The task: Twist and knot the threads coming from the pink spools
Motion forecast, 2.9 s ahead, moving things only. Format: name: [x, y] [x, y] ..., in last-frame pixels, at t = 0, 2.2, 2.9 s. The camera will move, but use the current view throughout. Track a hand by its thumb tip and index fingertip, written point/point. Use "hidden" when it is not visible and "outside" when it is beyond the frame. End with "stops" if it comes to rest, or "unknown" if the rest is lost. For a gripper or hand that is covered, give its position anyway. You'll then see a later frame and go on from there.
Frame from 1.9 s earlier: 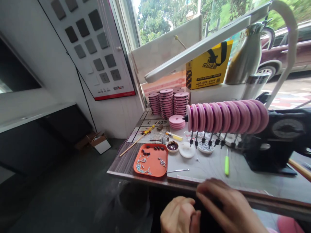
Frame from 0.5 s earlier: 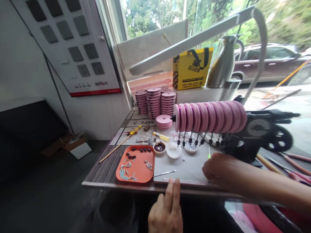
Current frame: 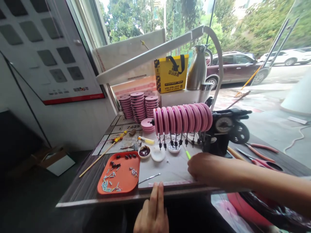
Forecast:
green-handled needle tool: [189, 155] [200, 155] [200, 155]
right hand: [200, 175]/[200, 181] [181, 180]/[188, 189] [179, 184]/[190, 198]

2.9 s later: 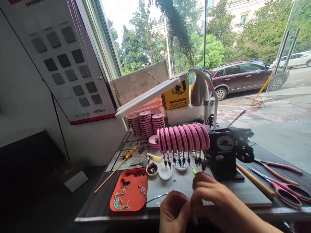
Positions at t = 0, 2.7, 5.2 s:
thin thread strands: [190, 196] [196, 203] hidden
right hand: [184, 202]/[196, 218] [202, 208]/[196, 209] [246, 200]/[243, 195]

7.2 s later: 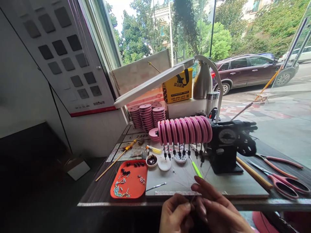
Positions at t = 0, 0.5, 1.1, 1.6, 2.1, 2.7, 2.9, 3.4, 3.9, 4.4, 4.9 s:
thin thread strands: [191, 199] [194, 199] [186, 188] [199, 202] [199, 203] [189, 190] [190, 188] [199, 203] [187, 186] [198, 201] [186, 189]
left hand: [189, 202]/[187, 210] [192, 206]/[193, 216] [183, 200]/[196, 210] [195, 212]/[196, 210] [200, 209]/[204, 214] [183, 196]/[193, 204] [188, 200]/[200, 207] [192, 206]/[192, 205] [183, 198]/[193, 203] [189, 203]/[190, 203] [184, 201]/[196, 207]
right hand: [205, 197]/[194, 179] [201, 213]/[194, 212] [183, 174]/[178, 177] unknown

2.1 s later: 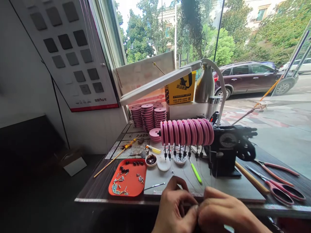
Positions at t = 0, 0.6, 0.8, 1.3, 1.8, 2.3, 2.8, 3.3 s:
thin thread strands: [199, 203] [189, 190] [191, 187] [199, 203] [187, 186] [197, 200] [186, 188] [194, 200]
left hand: [199, 209]/[203, 214] [182, 196]/[192, 204] [187, 200]/[199, 207] [191, 205]/[192, 205] [183, 197]/[193, 203] [189, 203]/[190, 202] [184, 200]/[195, 206] [192, 205]/[192, 206]
right hand: [198, 210]/[203, 229] [191, 177]/[194, 186] [190, 175]/[195, 184] [205, 223]/[198, 225] [187, 177]/[189, 189] [204, 220]/[196, 220] [185, 179]/[186, 185] [197, 211]/[195, 222]

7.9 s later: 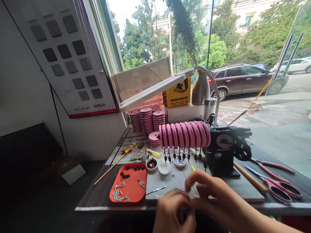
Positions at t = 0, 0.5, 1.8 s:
thin thread strands: [190, 196] [196, 209] [196, 208]
left hand: [189, 210]/[197, 214] [194, 218]/[195, 218] [196, 214]/[198, 219]
right hand: [186, 200]/[192, 203] [206, 222]/outside [208, 229]/outside

